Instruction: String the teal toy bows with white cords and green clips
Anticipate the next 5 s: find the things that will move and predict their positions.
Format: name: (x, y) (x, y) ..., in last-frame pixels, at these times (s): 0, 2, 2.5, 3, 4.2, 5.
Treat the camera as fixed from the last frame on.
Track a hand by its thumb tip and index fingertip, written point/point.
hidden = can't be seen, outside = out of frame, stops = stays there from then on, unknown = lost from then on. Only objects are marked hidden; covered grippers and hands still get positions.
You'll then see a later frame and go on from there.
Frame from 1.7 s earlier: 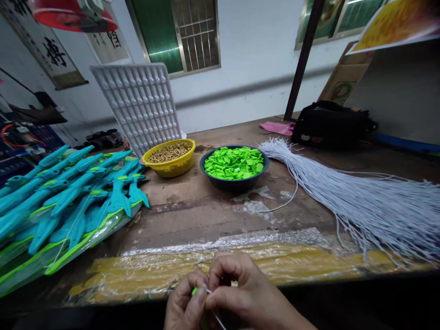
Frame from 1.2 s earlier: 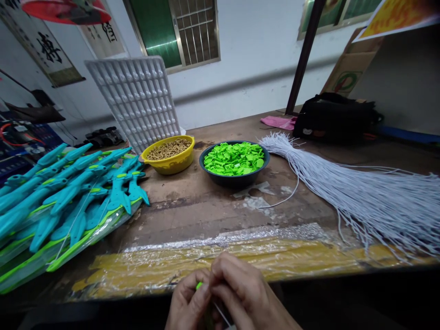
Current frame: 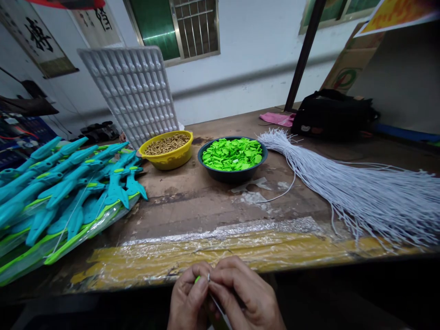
teal and green toy bow: (206, 303) hidden hidden hidden outside (313, 291)
white cord: (217, 306) hidden hidden hidden (270, 295) (242, 243)
green plastic clip: hidden hidden hidden (242, 165) outside outside
right hand: (218, 284)/(211, 292) (222, 157)/(223, 161) (226, 144)/(228, 144) (241, 165)/(242, 166) outside outside

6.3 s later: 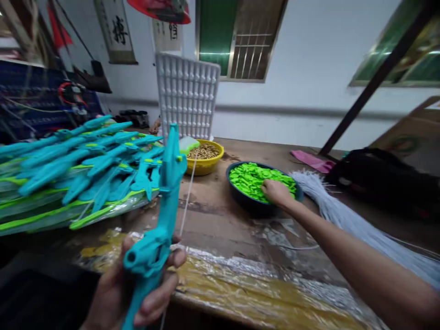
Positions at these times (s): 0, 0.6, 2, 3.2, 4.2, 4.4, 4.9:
teal and green toy bow: hidden (198, 255) (222, 265) (232, 269) (248, 276) (253, 280) (246, 280)
white cord: hidden (242, 256) (289, 234) (316, 227) (347, 229) (354, 231) (339, 232)
green plastic clip: hidden (245, 200) (230, 275) (233, 299) (255, 327) (248, 319) (243, 307)
right hand: (255, 189)/(259, 186) (256, 202)/(249, 200) (245, 303)/(233, 295) (250, 321)/(250, 298) outside outside outside

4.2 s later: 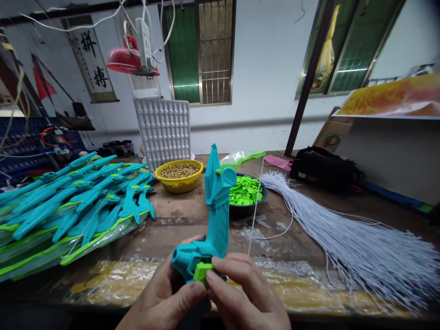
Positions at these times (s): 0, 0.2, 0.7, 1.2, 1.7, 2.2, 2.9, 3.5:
teal and green toy bow: (205, 249) (205, 249) (204, 252) (202, 262) (188, 257) (189, 257) (190, 258) (187, 261)
white cord: (256, 206) (255, 206) (255, 209) (268, 211) (240, 207) (237, 202) (234, 204) (233, 216)
green plastic clip: (203, 272) (202, 272) (201, 269) (191, 295) (182, 278) (185, 285) (187, 282) (179, 286)
left hand: (200, 278)/(204, 241) (203, 279)/(206, 242) (197, 268)/(199, 245) (190, 296)/(197, 255) (179, 272)/(184, 250) (180, 281)/(182, 252) (182, 285)/(186, 252) (176, 282)/(182, 255)
right hand: (219, 282)/(208, 279) (217, 283)/(206, 282) (216, 280)/(206, 278) (193, 316)/(189, 260) (199, 283)/(205, 256) (193, 292)/(192, 283) (198, 288)/(193, 284) (193, 289)/(206, 241)

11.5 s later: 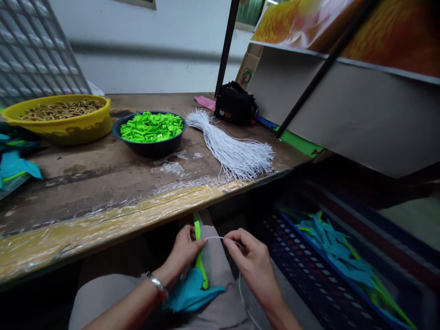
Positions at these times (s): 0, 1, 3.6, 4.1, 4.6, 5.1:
teal and green toy bow: (191, 289) (222, 280) outside (22, 327) (33, 268) outside
white cord: (237, 266) (243, 247) (114, 275) (77, 266) outside outside
left hand: (206, 240)/(198, 236) (229, 241)/(236, 243) outside unknown
right hand: (225, 238)/(223, 246) (247, 248)/(239, 251) unknown

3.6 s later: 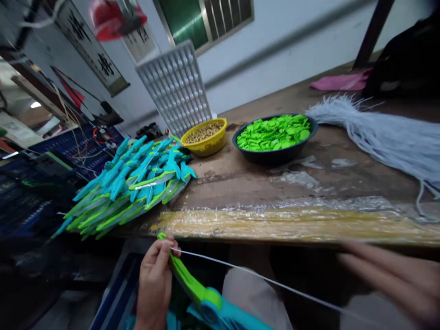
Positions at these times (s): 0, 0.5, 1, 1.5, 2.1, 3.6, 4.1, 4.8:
teal and green toy bow: (217, 310) (229, 283) (244, 249) (225, 237) (231, 234) (233, 233) (235, 229) (261, 250)
white cord: (265, 279) (253, 258) (236, 227) (231, 229) (238, 226) (242, 227) (241, 227) hidden

